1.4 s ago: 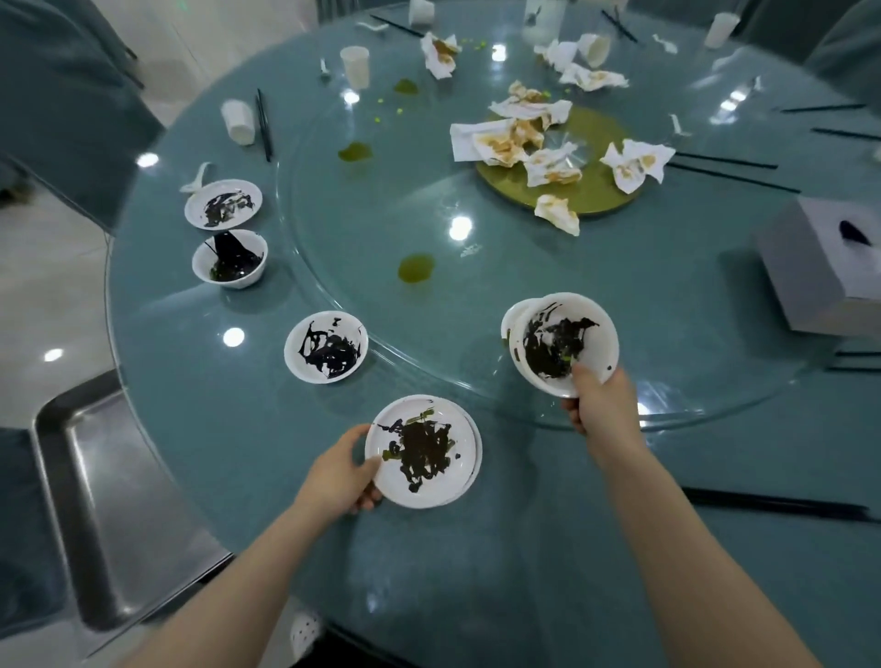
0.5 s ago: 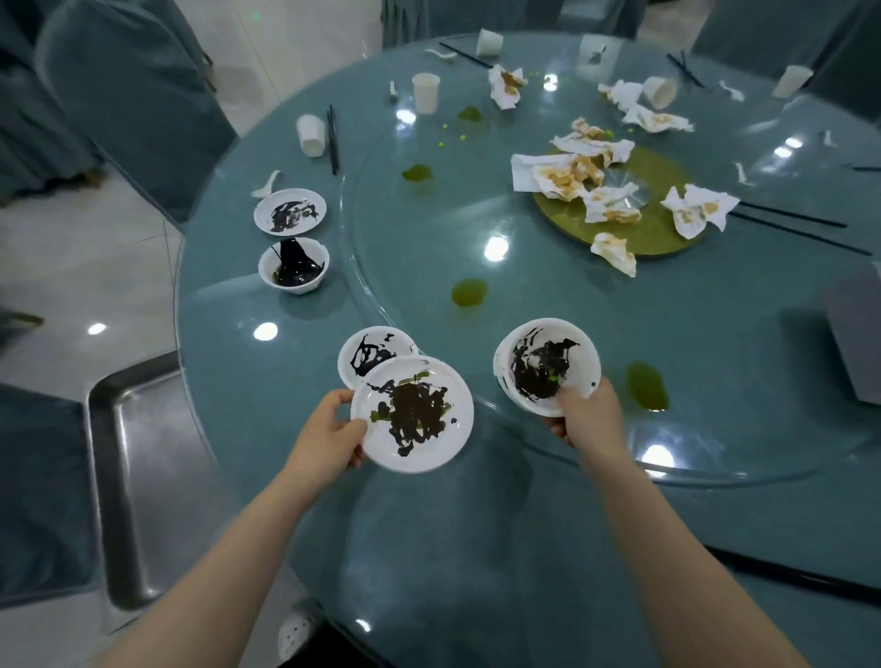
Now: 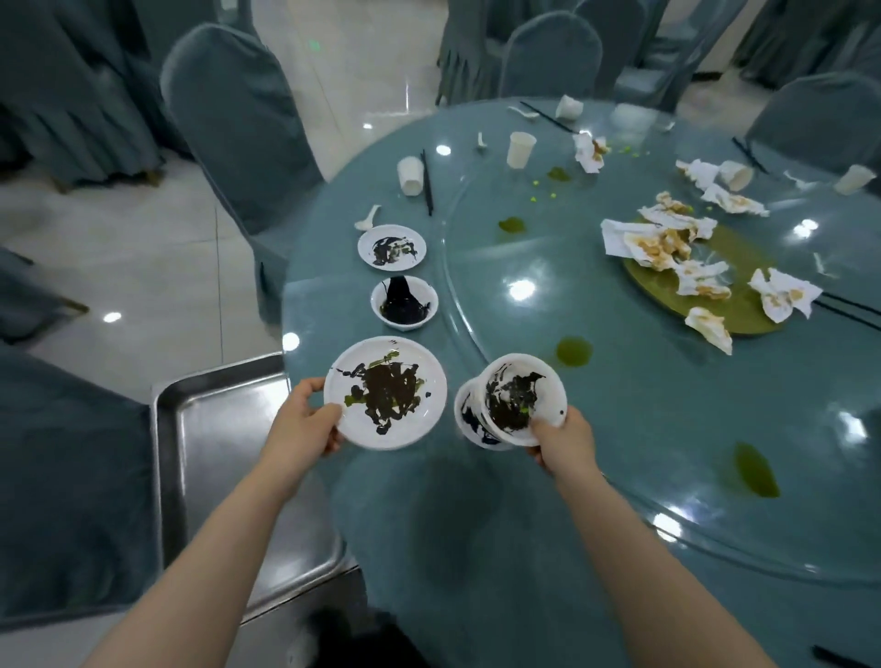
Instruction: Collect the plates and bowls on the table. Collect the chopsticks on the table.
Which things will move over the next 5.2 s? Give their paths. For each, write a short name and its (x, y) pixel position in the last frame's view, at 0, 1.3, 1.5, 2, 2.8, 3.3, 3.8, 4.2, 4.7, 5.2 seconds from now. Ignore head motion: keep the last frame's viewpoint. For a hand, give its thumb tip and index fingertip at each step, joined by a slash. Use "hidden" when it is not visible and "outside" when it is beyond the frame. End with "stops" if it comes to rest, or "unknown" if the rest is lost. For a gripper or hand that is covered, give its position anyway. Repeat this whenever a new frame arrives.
stack of dirty white plates: (385, 393) (287, 285) (299, 276) (371, 260) (395, 248) stops
stack of dirty white bowls: (522, 399) (406, 280) (407, 294) (422, 315) stops
dirty white bowl: (478, 416) (394, 296) (395, 309) (407, 324) (405, 321) (405, 321) (405, 321) (405, 321) hidden hidden
bundle of black chopsticks: (843, 660) (843, 660) (843, 660) (843, 660) (843, 660) (843, 660) (843, 660) (843, 660) outside outside
left hand: (332, 412)/(339, 389) (233, 291)/(237, 274) (252, 278)/(256, 263) (338, 259)/(335, 249) (342, 260)/(344, 255) (321, 263)/(332, 256) (455, 352)/(476, 344) (637, 436)/(662, 434) (698, 459)/(721, 457) (677, 475)/(700, 473)
right hand: (536, 420)/(534, 415) (419, 302)/(425, 295) (420, 309)/(438, 301) (440, 324)/(450, 323) (459, 316)/(459, 347) (488, 376)/(484, 400) (650, 535)/(638, 535) outside outside outside

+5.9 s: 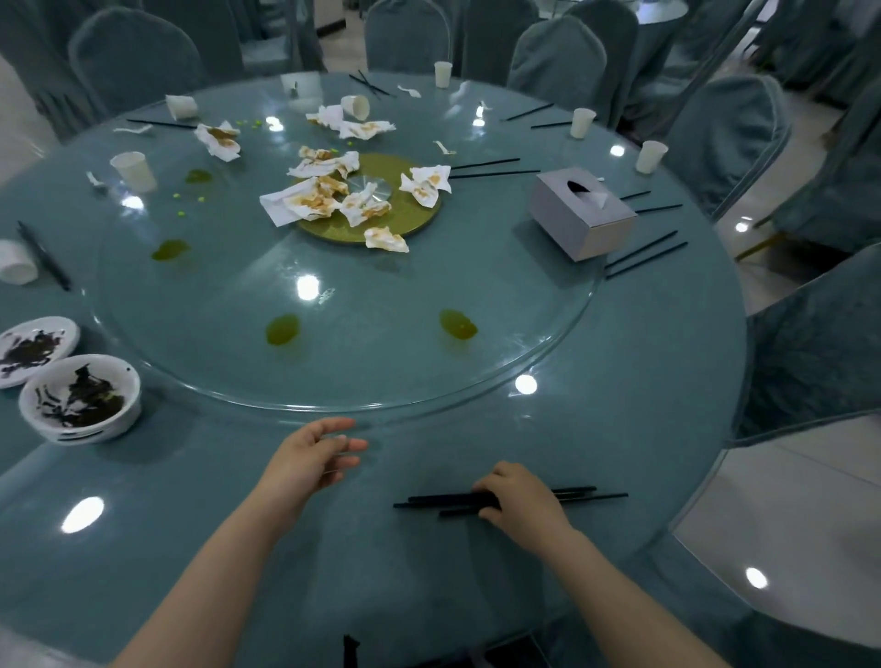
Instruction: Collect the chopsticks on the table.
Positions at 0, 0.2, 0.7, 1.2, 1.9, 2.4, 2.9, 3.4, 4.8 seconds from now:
bundle of black chopsticks: (507, 500) (510, 509) (503, 505) (538, 579) (787, 597) (837, 592) outside outside (822, 177)
left hand: (343, 438)/(355, 423) (378, 439)/(389, 424) (395, 440)/(405, 425) (501, 566)/(515, 545) outside outside outside outside (845, 173)/(831, 164)
right hand: (478, 503)/(471, 479) (515, 504)/(511, 488) (518, 500)/(515, 489) (527, 588)/(522, 573) outside outside outside outside outside

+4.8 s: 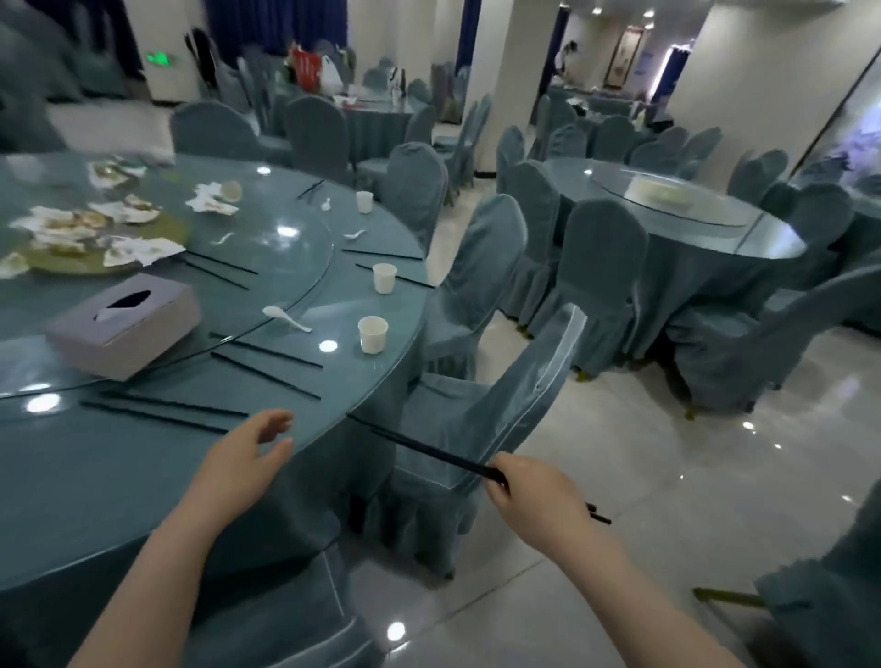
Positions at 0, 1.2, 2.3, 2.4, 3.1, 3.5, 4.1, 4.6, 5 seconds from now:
bundle of black chopsticks: (475, 468) (266, 365) (242, 376) (235, 391) (249, 411) (251, 409) (258, 395) (197, 341) (167, 303)
pair of black chopsticks: (165, 410) (165, 410) (221, 398) (221, 413) hidden hidden hidden hidden hidden
pair of black chopsticks: (266, 362) (266, 362) (220, 371) (208, 382) hidden hidden hidden hidden hidden
left hand: (290, 441)/(295, 418) (168, 454)/(171, 428) (213, 416)/(216, 395) (197, 424)/(198, 405) (242, 423)/(241, 417) (238, 420)/(243, 424) (258, 434)/(252, 412) (190, 343)/(194, 342) (183, 296)/(178, 293)
right hand: (483, 473)/(496, 486) (294, 363)/(289, 366) (252, 407)/(235, 372) (249, 413)/(224, 382) (263, 405)/(248, 400) (267, 402)/(256, 399) (296, 405)/(284, 388) (273, 302)/(250, 301) (248, 281)/(224, 269)

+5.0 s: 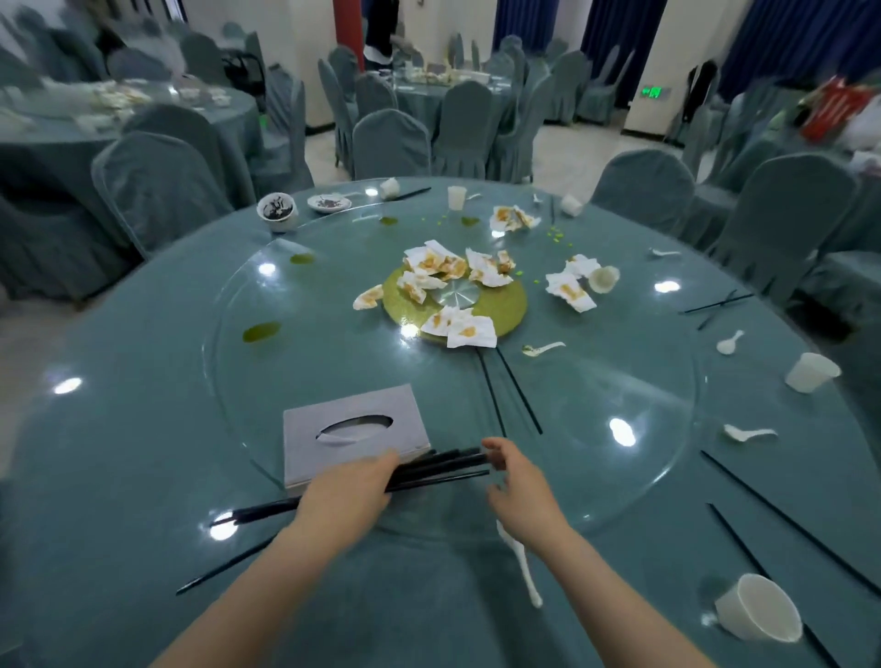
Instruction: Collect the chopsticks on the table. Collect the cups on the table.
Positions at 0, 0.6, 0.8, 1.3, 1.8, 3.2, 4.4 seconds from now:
bundle of black chopsticks: (361, 486) (371, 444) (374, 450) (379, 487) (457, 588) (482, 596) (514, 604)
pair of black chopsticks: (505, 391) (503, 378) (506, 390) (536, 424) (493, 516) hidden hidden
white paper cup: outside outside outside outside outside (695, 661) outside
white paper cup: (757, 610) (757, 610) (757, 610) (757, 610) (757, 610) (757, 610) outside
left hand: (387, 483)/(384, 477) (400, 431)/(392, 431) (398, 435)/(394, 436) (408, 451)/(405, 460) (459, 518)/(472, 536) (477, 546)/(491, 553) (507, 555)/(523, 559)
right hand: (493, 486)/(480, 445) (502, 421)/(526, 399) (541, 433)/(534, 425) (561, 482)/(556, 483) (540, 607)/(518, 625) (669, 664)/(712, 613) outside/(767, 659)

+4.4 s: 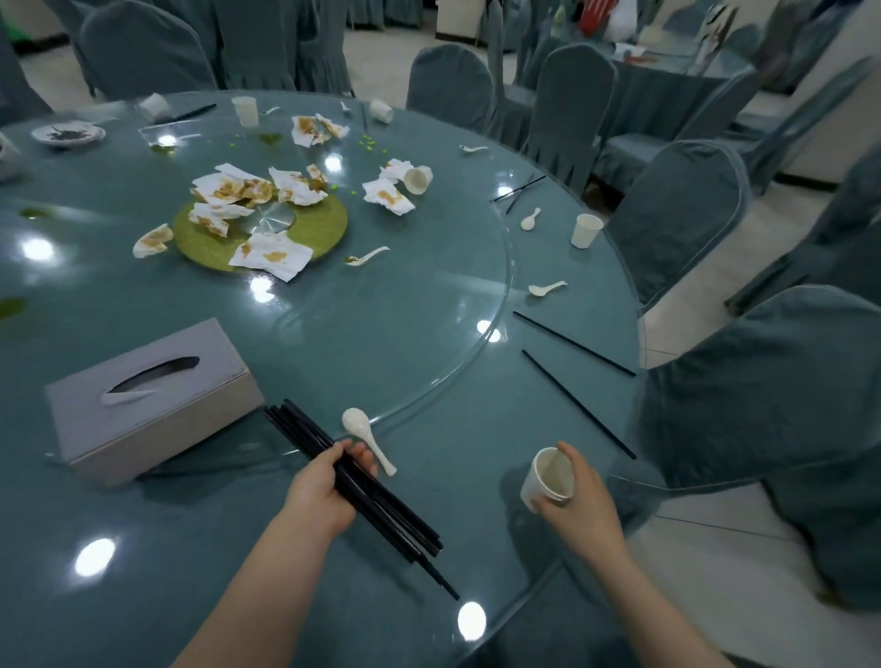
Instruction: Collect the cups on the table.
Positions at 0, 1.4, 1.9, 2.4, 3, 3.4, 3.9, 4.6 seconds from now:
bundle of black chopsticks: (357, 483) outside outside outside (722, 420) (560, 370) (539, 370) (558, 341)
single black chopstick: (578, 404) (578, 404) (578, 404) (578, 404) (578, 404) (575, 415) (572, 428) hidden
single black chopstick: (574, 343) (574, 343) (574, 343) (574, 343) (574, 343) (574, 343) (574, 343) (589, 368)
white paper cup: (552, 474) outside outside outside outside (770, 276) (719, 276) (726, 270)
white paper cup: (541, 490) outside outside outside (880, 314) (744, 305) (703, 305) (709, 298)
left hand: (345, 447)/(356, 444) outside outside outside (698, 392)/(715, 388) (571, 382)/(562, 387) (547, 368)/(542, 383) (564, 349)/(568, 357)
right hand: (531, 499)/(555, 444) outside outside outside outside/(880, 280) (763, 300)/(727, 275) (713, 302)/(690, 276) (721, 293)/(692, 272)

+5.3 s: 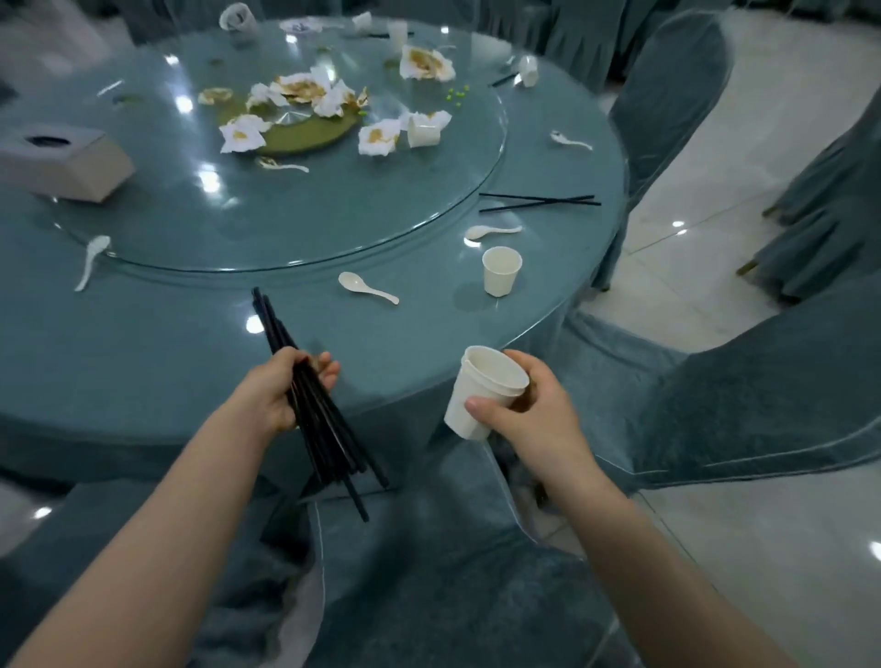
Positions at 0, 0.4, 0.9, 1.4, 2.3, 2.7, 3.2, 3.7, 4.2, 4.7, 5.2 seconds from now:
bundle of black chopsticks: (308, 395) (298, 390) (376, 345) (446, 344) (580, 338) (710, 266) (844, 216) (766, 174) (761, 102) (735, 101) (585, 167)
white paper cup: (490, 380) (552, 329) (577, 244) (514, 238) (776, 219) outside outside outside (803, 35) (738, 34) (642, 53)
white paper cup: (474, 409) (536, 362) (562, 260) (512, 254) (765, 244) outside outside outside (799, 46) (741, 45) (648, 62)
white paper cup: (501, 270) (501, 270) (501, 270) (501, 270) (730, 275) outside outside outside (771, 76) (723, 74) (640, 86)
left hand: (308, 356)/(319, 358) (293, 361)/(281, 364) (356, 305)/(366, 305) (415, 308)/(430, 304) (539, 286)/(565, 282) (673, 219)/(712, 215) (812, 185)/(848, 176) (738, 154)/(764, 149) (739, 90)/(760, 82) (717, 92)/(733, 84) (569, 157)/(580, 155)
right hand: (465, 406)/(495, 355) (527, 362)/(555, 304) (561, 269)/(577, 235) (508, 255)/(509, 227) (759, 260)/(763, 204) outside outside outside (796, 50)/(802, 25) (739, 50)/(734, 26) (645, 71)/(641, 47)

